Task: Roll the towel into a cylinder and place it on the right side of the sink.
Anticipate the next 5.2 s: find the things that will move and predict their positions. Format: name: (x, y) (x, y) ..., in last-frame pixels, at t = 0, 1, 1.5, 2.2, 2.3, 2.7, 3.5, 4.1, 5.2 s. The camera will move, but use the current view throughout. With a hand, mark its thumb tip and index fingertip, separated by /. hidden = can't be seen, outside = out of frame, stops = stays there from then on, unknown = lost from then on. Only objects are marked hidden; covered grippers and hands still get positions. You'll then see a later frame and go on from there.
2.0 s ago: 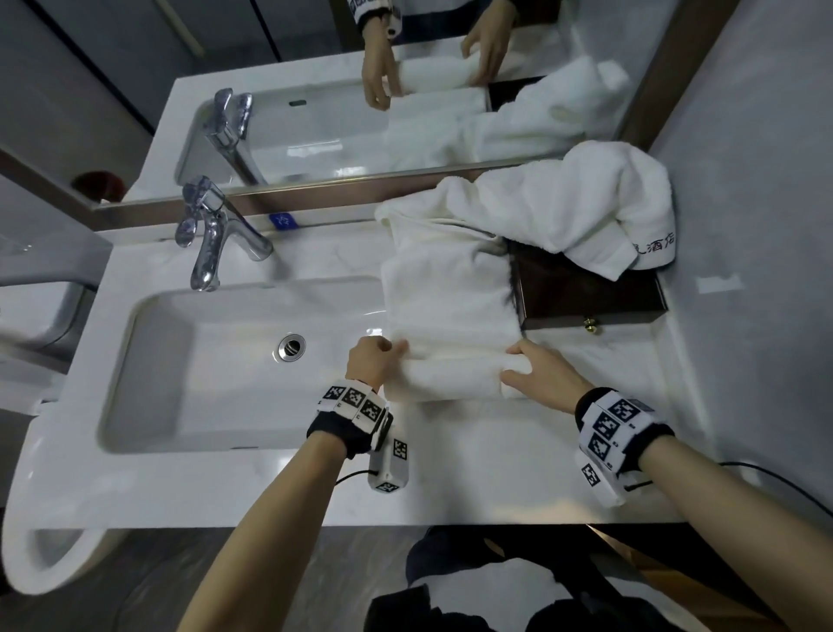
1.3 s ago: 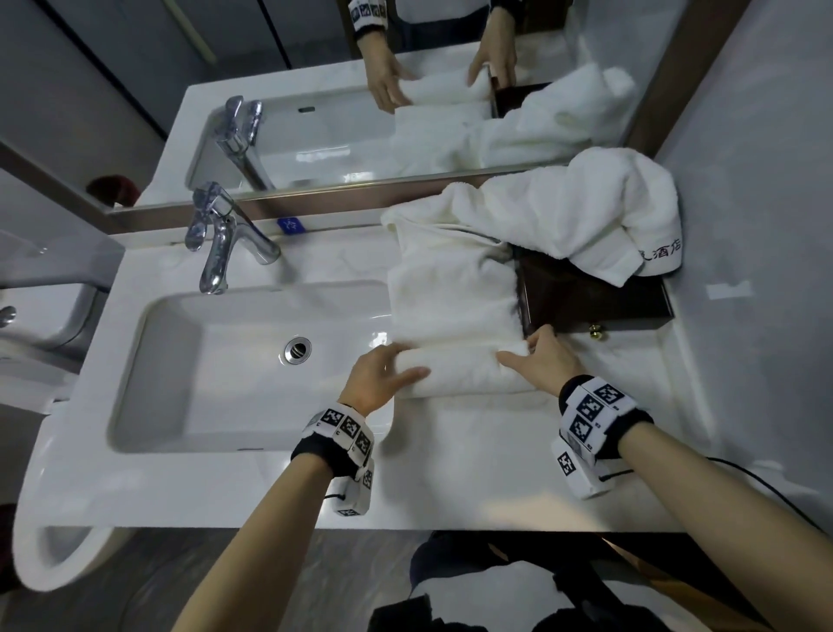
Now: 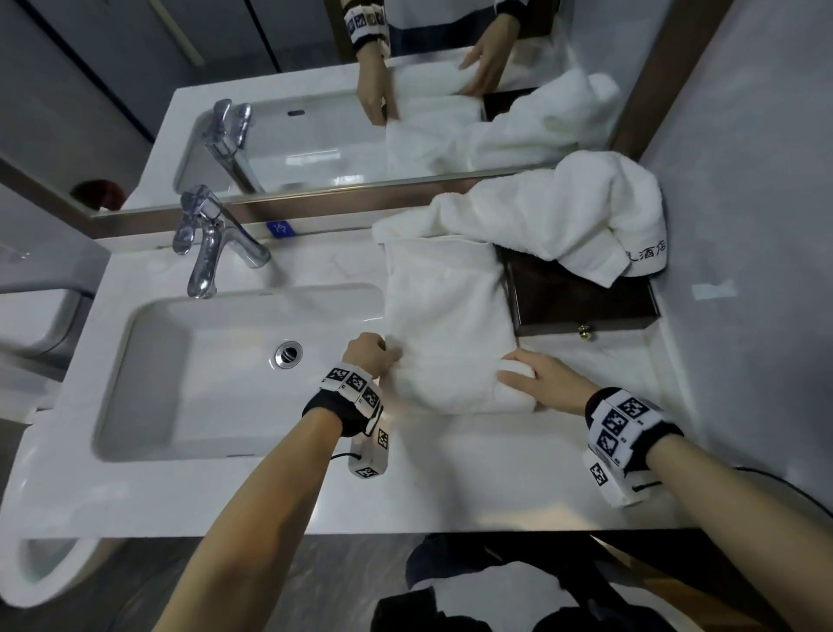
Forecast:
white towel: (452, 335) (449, 341) (448, 341) (441, 342) (443, 346) (449, 349) (453, 357) (450, 360) (526, 383)
left hand: (397, 350)/(386, 359) (411, 350)/(398, 358) (429, 373)/(416, 370) (412, 361)/(387, 367) (409, 361)/(380, 367) (413, 374)/(400, 363) (426, 377)/(415, 353) (421, 348)/(393, 355) (490, 340)/(462, 351)
right hand: (498, 373)/(498, 368) (498, 387)/(492, 376) (492, 371)/(502, 365) (476, 390)/(479, 362) (475, 388)/(479, 368) (472, 375)/(487, 363) (480, 383)/(480, 361) (484, 383)/(487, 347) (557, 399)/(572, 398)

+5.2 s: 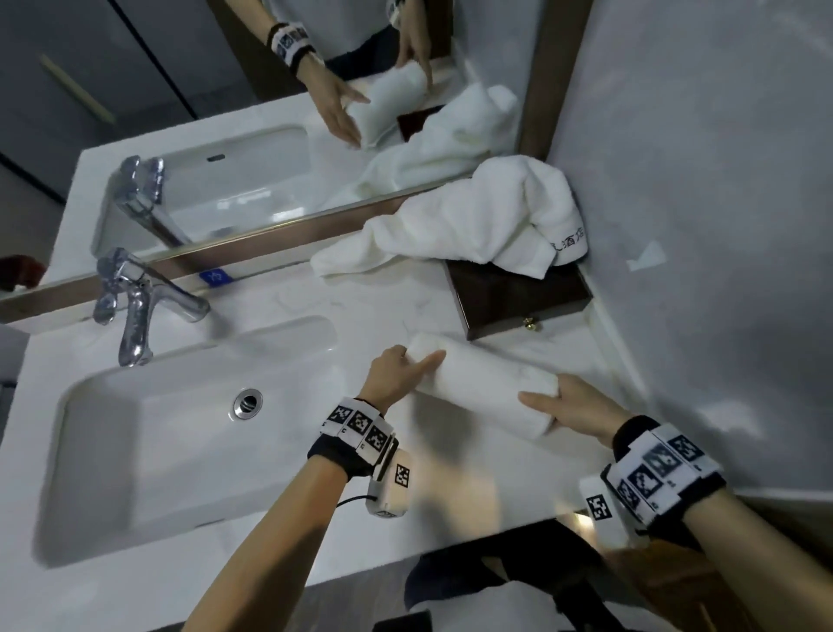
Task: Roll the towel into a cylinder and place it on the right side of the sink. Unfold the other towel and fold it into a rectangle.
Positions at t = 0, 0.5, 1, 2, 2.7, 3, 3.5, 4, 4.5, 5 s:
white towel: (483, 384) (577, 404) (614, 389) (599, 372) (600, 386) stops
white towel with black lettering: (479, 219) (479, 219) (479, 219) (479, 219) (468, 212) (439, 227) (431, 237) (419, 251) (411, 246) (408, 279)
left hand: (442, 350)/(418, 366) (544, 360)/(513, 345) (604, 340)/(601, 301) (591, 332)/(606, 299) (412, 274)/(404, 245) (433, 294)/(416, 239) (389, 225)/(389, 234) (371, 197)/(381, 204) (275, 229)/(281, 247) (366, 225)/(388, 239)
right hand: (515, 393)/(530, 389) (607, 433)/(610, 437) (634, 415)/(618, 451) (601, 380)/(621, 343) (525, 241)/(569, 204) (483, 238)/(494, 225) (460, 190)/(481, 163) (468, 230)/(453, 211) (538, 167)/(539, 189) (400, 236)/(400, 230)

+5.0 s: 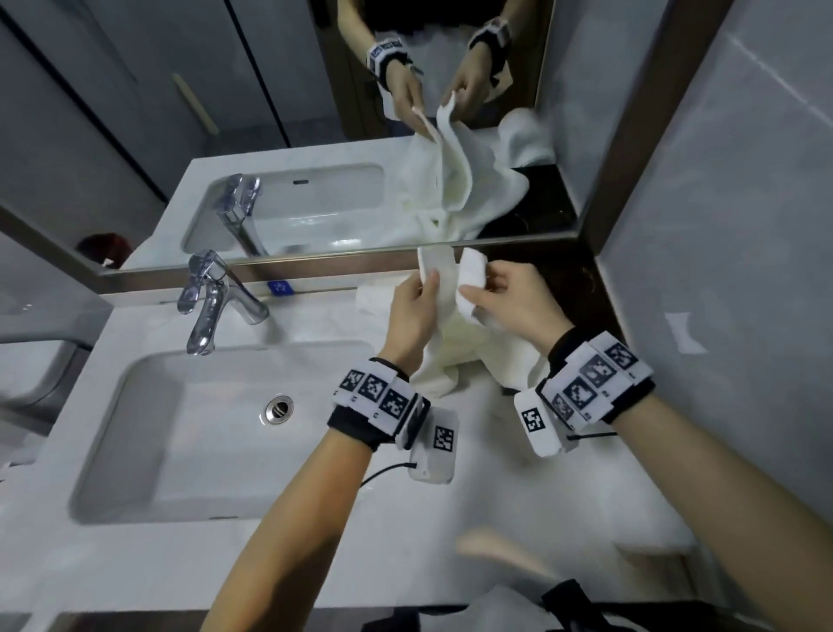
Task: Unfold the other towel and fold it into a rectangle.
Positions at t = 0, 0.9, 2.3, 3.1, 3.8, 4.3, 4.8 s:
white towel with black lettering: (462, 328) (450, 304) (466, 336) (429, 274) (421, 282) (438, 332) (447, 348)
left hand: (433, 271)/(448, 287) (394, 239)/(422, 227) (416, 326)/(411, 339) (363, 218)/(369, 202) (343, 158)/(339, 122) (379, 203)/(391, 190) (385, 250)/(384, 224)
right hand: (461, 287)/(463, 282) (468, 309)/(460, 261) (497, 301)/(505, 313) (497, 264)/(480, 242) (458, 464)/(446, 437) (480, 272)/(484, 260) (513, 251)/(507, 269)

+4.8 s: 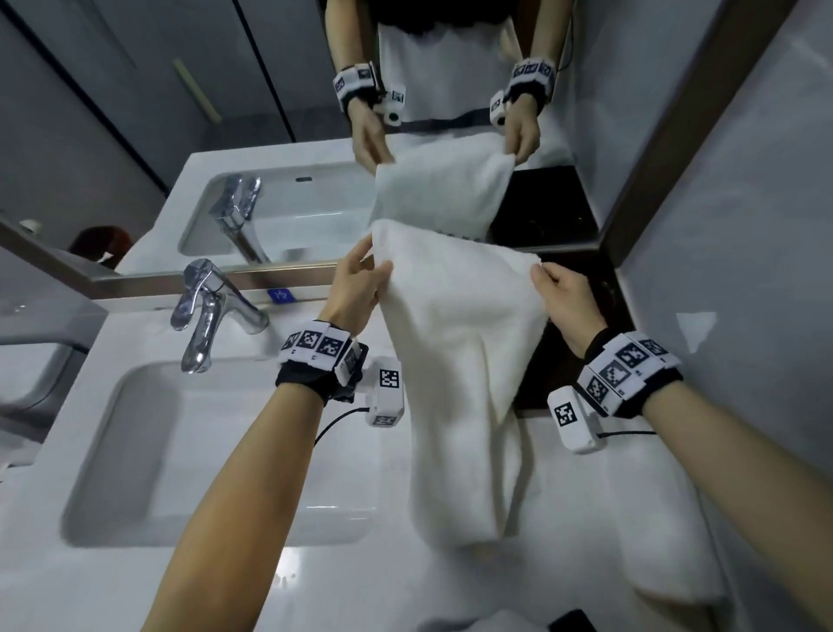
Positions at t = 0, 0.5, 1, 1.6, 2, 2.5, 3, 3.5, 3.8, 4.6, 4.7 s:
white towel with black lettering: (458, 371) (460, 382) (461, 386) (453, 347) (452, 350) (449, 362) (452, 365) (455, 328) (455, 335) (467, 332) (467, 341)
left hand: (392, 266)/(392, 236) (418, 316)/(412, 320) (398, 287)/(404, 293) (379, 257)/(402, 264) (385, 273)/(392, 256) (389, 281)/(394, 285) (409, 340)/(394, 353) (394, 274)/(394, 248) (391, 292)/(384, 252) (403, 291)/(341, 223) (399, 288)/(352, 241)
right hand: (531, 269)/(523, 287) (504, 315)/(509, 314) (521, 289)/(513, 285) (529, 255)/(519, 245) (533, 263)/(518, 250) (509, 285)/(504, 287) (502, 329)/(509, 340) (504, 279)/(507, 252) (527, 273)/(513, 264) (550, 251)/(530, 243) (548, 256)/(525, 259)

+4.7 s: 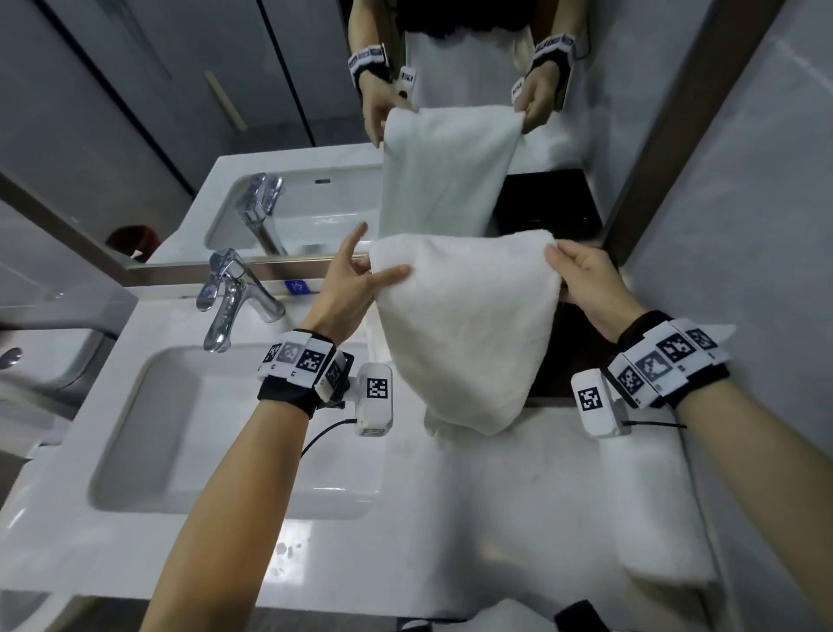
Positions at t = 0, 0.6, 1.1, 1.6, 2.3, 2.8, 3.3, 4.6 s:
white towel with black lettering: (469, 326) (473, 342) (471, 343) (467, 346) (473, 348) (465, 348) (462, 353) (446, 386)
left hand: (406, 273)/(364, 231) (420, 295)/(406, 299) (438, 324)/(437, 326) (463, 320)/(461, 320) (415, 309)/(429, 317) (410, 306)/(416, 314) (419, 353)/(418, 365) (401, 402)/(399, 406)
right hand: (546, 246)/(525, 250) (533, 287)/(544, 276) (507, 317)/(515, 312) (496, 319)/(500, 325) (522, 298)/(507, 303) (510, 303)/(501, 306) (507, 365)/(518, 375) (506, 437)/(515, 416)

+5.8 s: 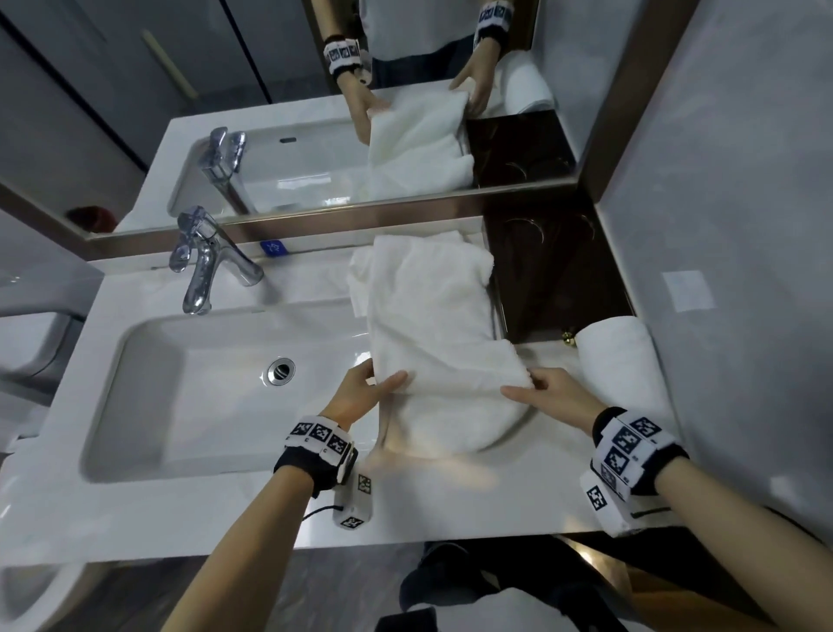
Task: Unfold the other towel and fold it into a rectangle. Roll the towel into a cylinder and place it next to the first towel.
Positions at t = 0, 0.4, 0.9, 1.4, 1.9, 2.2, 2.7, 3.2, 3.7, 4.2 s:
white towel with black lettering: (437, 341) (437, 341) (433, 352) (428, 329) (425, 327) (430, 329) (427, 329) (435, 335) (434, 336) (434, 350)
left hand: (406, 370)/(402, 364) (389, 355)/(397, 372) (387, 384)/(361, 369) (447, 402)/(446, 355) (436, 404)/(443, 355) (432, 405)/(443, 354) (465, 429)/(450, 359) (423, 448)/(427, 395) (395, 450)/(418, 438) (391, 477)/(430, 462)
right hand: (501, 389)/(500, 381) (506, 362)/(498, 362) (511, 389)/(525, 392) (481, 398)/(486, 372) (490, 372)/(491, 349) (526, 408)/(532, 385) (516, 387)/(508, 372) (527, 422)/(512, 402) (528, 426)/(510, 420) (530, 442)/(515, 436)

